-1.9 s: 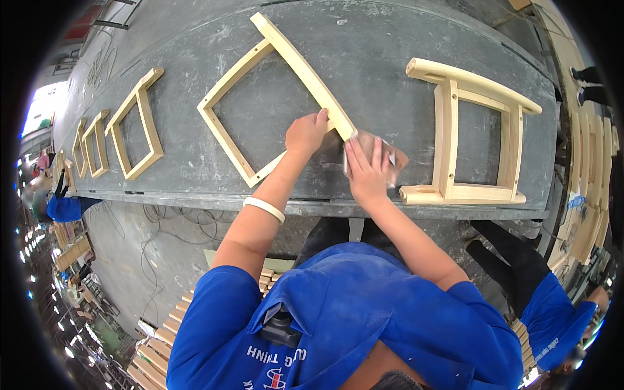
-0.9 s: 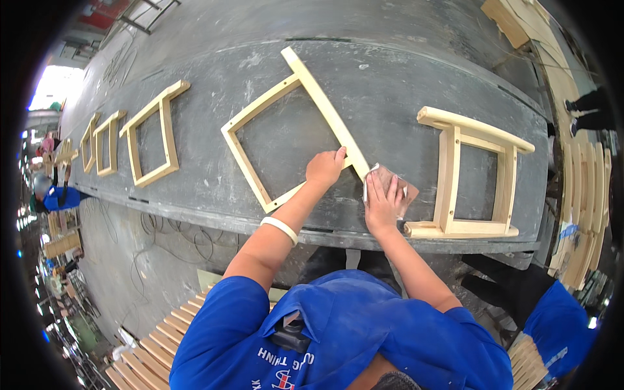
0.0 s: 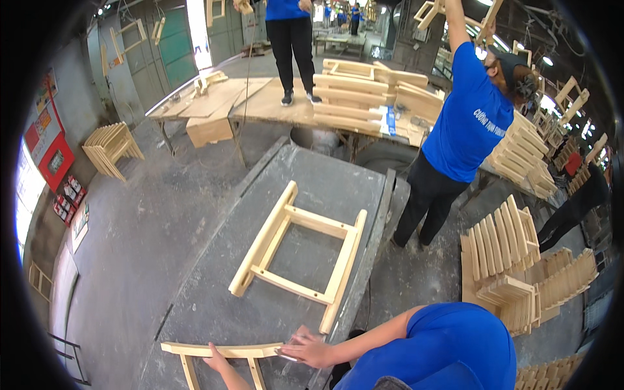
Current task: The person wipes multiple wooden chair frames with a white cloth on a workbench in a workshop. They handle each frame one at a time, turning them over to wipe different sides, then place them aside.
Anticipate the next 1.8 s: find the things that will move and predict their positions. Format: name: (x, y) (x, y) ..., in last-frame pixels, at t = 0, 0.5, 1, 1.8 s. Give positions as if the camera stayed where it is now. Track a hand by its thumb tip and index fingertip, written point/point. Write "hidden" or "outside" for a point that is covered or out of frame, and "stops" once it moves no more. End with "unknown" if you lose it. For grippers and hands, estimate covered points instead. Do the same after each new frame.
wooden chair side frame with curved armrest: (222, 366) (198, 362) (215, 377) (215, 381)
white cloth: (291, 351) (283, 320) (286, 324) (292, 318)
left hand: (211, 345)/(208, 352) (226, 363)/(210, 356) (245, 381)/(226, 375) (262, 371)/(246, 357)
right hand: (298, 358)/(283, 349) (282, 317)/(277, 317) (284, 321)/(281, 321) (290, 317)/(287, 315)

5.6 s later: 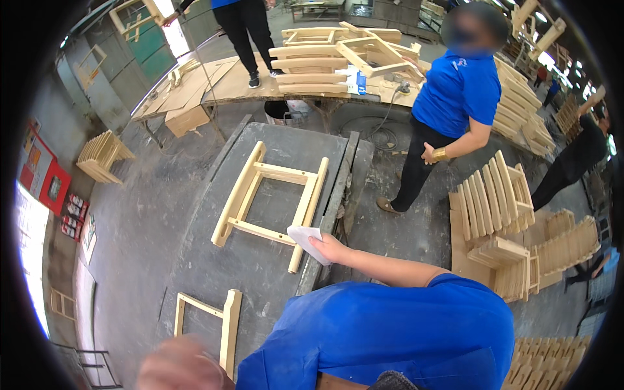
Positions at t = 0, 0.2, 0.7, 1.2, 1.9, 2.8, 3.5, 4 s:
wooden chair side frame with curved armrest: (211, 331) (211, 331) (211, 331) (211, 331) (220, 324) (218, 326) (199, 312) (195, 305)
white cloth: (308, 242) (312, 243) (301, 249) (269, 239) (257, 282) (255, 276) (306, 243) (333, 234)
right hand: (308, 238)/(304, 236) (314, 239)/(310, 239) (303, 245)/(301, 246) (271, 236)/(272, 233) (256, 295)/(243, 291) (251, 290)/(242, 286) (310, 243)/(302, 238) (330, 234)/(330, 232)

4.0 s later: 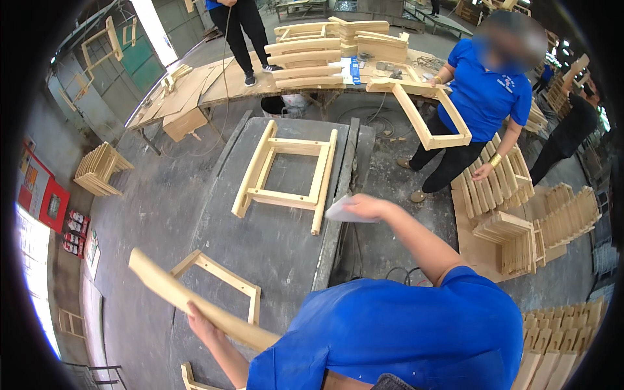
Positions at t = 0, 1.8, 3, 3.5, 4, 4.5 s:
wooden chair side frame with curved armrest: (213, 297) (241, 254) (241, 230) (230, 244) (226, 247) (243, 234)
white cloth: (347, 211) (229, 246) (192, 211) (238, 240) (224, 232) (204, 217)
left hand: (185, 303)/(192, 301) (220, 253)/(230, 232) (220, 239)/(235, 213) (204, 248)/(212, 220) (219, 240)/(216, 226) (219, 240)/(223, 216)
right hand: (344, 211)/(343, 209) (224, 269)/(205, 246) (192, 223)/(171, 206) (238, 252)/(216, 241) (224, 244)/(204, 236) (209, 244)/(184, 225)

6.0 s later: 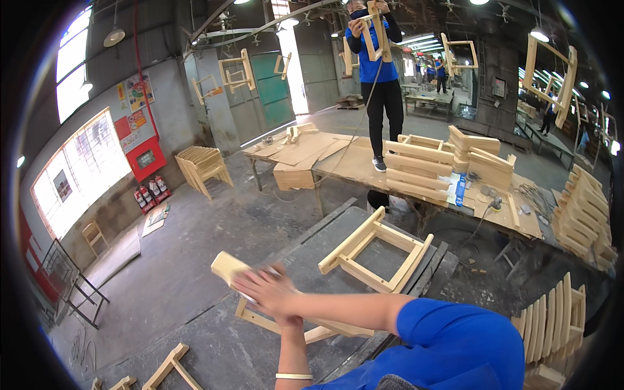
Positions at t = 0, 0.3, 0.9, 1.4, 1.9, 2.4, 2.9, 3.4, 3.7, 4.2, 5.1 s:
wooden chair side frame with curved armrest: (285, 304) (265, 301) (293, 308) (288, 312) (295, 324) (259, 340) (313, 256) (406, 248) (406, 255) (396, 256) (394, 254)
white cloth: (259, 285) (292, 310) (257, 271) (401, 310) (253, 271) (390, 338) (386, 297) (448, 224) (427, 225) (416, 211) (400, 223)
left hand: (257, 300)/(274, 284) (245, 300)/(264, 284) (266, 296)/(276, 282) (252, 299)/(268, 283) (274, 308)/(273, 300) (212, 323)/(224, 319) (262, 302)/(287, 301) (372, 254)/(384, 235) (392, 270)/(366, 266) (371, 273)/(360, 265) (359, 267)/(363, 271)
right hand: (257, 307)/(242, 282) (286, 324)/(272, 305) (247, 292)/(236, 269) (395, 323)/(387, 306) (244, 283)/(244, 258) (392, 333)/(390, 334) (403, 280)/(384, 283) (442, 215)/(436, 227) (420, 221)/(421, 232) (413, 200)/(411, 208) (405, 213)/(398, 221)

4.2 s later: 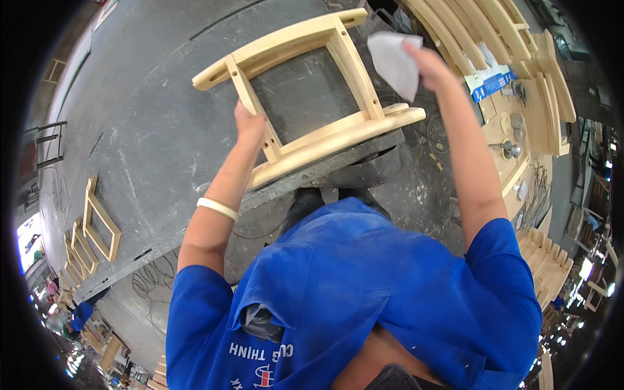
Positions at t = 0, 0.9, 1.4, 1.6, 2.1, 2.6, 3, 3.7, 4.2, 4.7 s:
wooden chair side frame with curved armrest: (317, 102) (311, 103) (312, 106) (312, 104) (339, 93) (440, 227) (451, 299) (465, 313) (485, 313) (519, 308)
stacked pair of wooden chair frames: (300, 96) (304, 97) (299, 99) (297, 93) (341, 75) (458, 218) (463, 301) (473, 314) (487, 309) (524, 303)
white cloth: (395, 61) (364, 55) (354, 60) (356, 63) (397, 72) (478, 266) (443, 336) (442, 341) (453, 347) (496, 340)
left hand: (261, 115)/(252, 96) (239, 108)/(253, 106) (252, 110)/(262, 113) (256, 112)/(266, 113) (265, 79)/(280, 85) (449, 150)/(438, 158) (504, 256)/(490, 251) (512, 284)/(500, 278) (522, 289)/(507, 279) (553, 280)/(539, 275)
right hand: (404, 43)/(393, 50) (382, 47)/(364, 50) (360, 64)/(349, 80) (360, 58)/(347, 74) (409, 79)/(387, 83) (473, 273)/(458, 265) (438, 342)/(438, 331) (440, 351)/(443, 337) (455, 351)/(456, 340) (497, 343)/(499, 334)

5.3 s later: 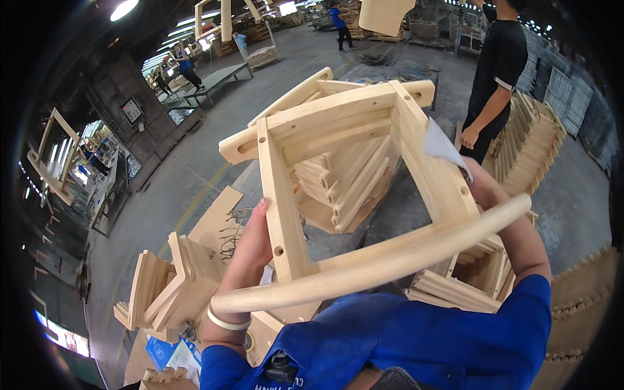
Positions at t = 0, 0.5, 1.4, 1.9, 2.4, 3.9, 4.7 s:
wooden chair side frame with curved armrest: (361, 200) (362, 114) (327, 84) (324, 99) (320, 91) hidden hidden
stacked pair of wooden chair frames: (343, 185) (350, 113) (330, 95) (328, 112) (331, 110) hidden hidden
white cloth: (444, 147) (397, 69) (338, 61) (353, 58) (391, 77) (250, 226) outside
left hand: (265, 195)/(287, 199) (290, 110)/(306, 115) (305, 72)/(307, 82) (244, 142)/(259, 148) (314, 168)/(298, 173) (272, 345)/(261, 337) outside
right hand: (442, 161)/(431, 159) (405, 77)/(393, 81) (356, 68)/(350, 76) (363, 54)/(356, 59) (393, 78)/(384, 78) (225, 215)/(211, 223) outside

